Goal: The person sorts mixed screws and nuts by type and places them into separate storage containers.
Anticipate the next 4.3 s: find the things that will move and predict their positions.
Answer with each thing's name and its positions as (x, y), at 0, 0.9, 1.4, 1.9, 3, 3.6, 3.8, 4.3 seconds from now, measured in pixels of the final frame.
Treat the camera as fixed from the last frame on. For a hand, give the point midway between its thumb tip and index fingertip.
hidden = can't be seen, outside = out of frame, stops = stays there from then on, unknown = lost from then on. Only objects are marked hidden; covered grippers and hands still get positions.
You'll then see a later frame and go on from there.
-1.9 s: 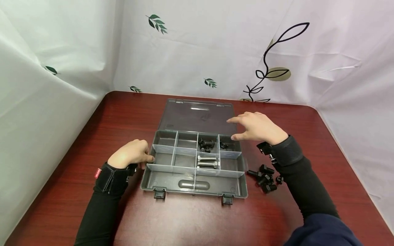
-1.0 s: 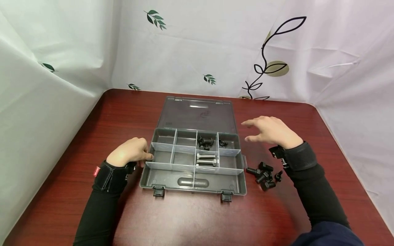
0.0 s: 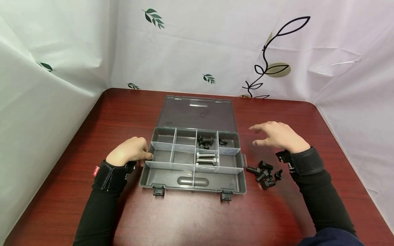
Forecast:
black hex bolt: (265, 165) (265, 165) (265, 165) (266, 165) (264, 165) (264, 155) (263, 151) (256, 146)
right hand: (255, 138) (264, 153) (265, 159) (264, 162) (265, 165) (267, 157) (266, 152) (259, 147)

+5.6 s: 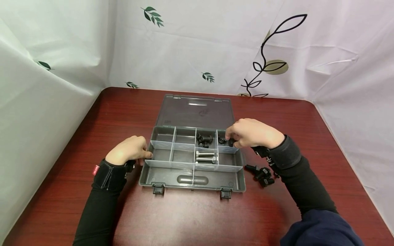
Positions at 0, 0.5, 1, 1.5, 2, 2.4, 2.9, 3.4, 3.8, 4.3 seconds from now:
black hex bolt: (232, 143) (231, 150) (223, 160) stops
right hand: (233, 143) (232, 145) (229, 142) (234, 143) (244, 144) (252, 148) (260, 153) (263, 157) (258, 161) (254, 167)

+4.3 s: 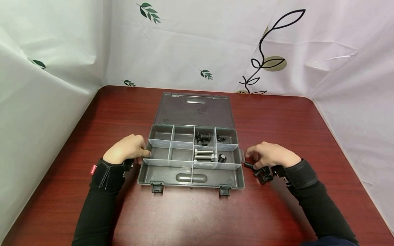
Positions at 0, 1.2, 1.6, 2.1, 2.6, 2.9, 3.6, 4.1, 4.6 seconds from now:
black hex bolt: (251, 165) (257, 155) (259, 147) (251, 144) (244, 141) (240, 140) (231, 140) (228, 151) (225, 155)
right hand: (253, 164) (261, 159) (263, 151) (255, 146) (247, 143) (244, 142) (234, 141) (231, 141) (234, 139)

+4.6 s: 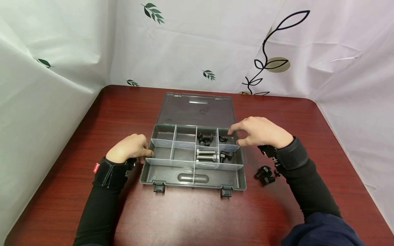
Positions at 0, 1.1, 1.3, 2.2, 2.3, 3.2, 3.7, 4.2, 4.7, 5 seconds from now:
black hex bolt: (261, 172) (261, 172) (261, 172) (261, 174) (261, 174) (261, 173) (261, 172) (262, 163) (258, 154) (251, 149)
right hand: (236, 140) (256, 158) (258, 164) (262, 171) (262, 172) (265, 176) (266, 174) (267, 166) (264, 156) (257, 151)

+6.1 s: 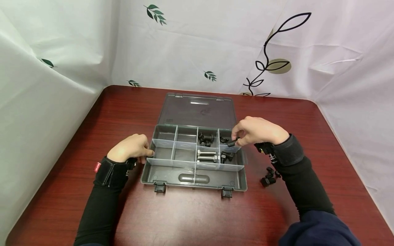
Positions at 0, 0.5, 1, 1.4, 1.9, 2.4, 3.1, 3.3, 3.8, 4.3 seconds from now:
black hex bolt: (233, 143) (230, 148) (231, 162) stops
right hand: (238, 144) (235, 146) (243, 146) (252, 147) (260, 154) (264, 168) (268, 181) (270, 181) (269, 183) (267, 185)

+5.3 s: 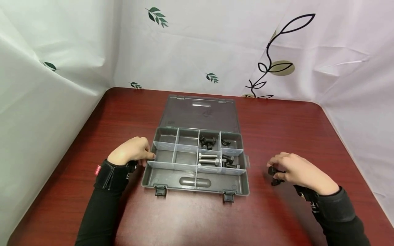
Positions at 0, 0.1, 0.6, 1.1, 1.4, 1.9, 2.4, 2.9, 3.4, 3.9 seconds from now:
black hex bolt: (275, 171) (274, 168) (264, 159) (251, 154) (245, 151) (236, 150) (234, 152) (233, 163) stops
right hand: (274, 174) (273, 171) (264, 162) (251, 156) (245, 154) (235, 152) (235, 152) (237, 149) (257, 152) (270, 165)

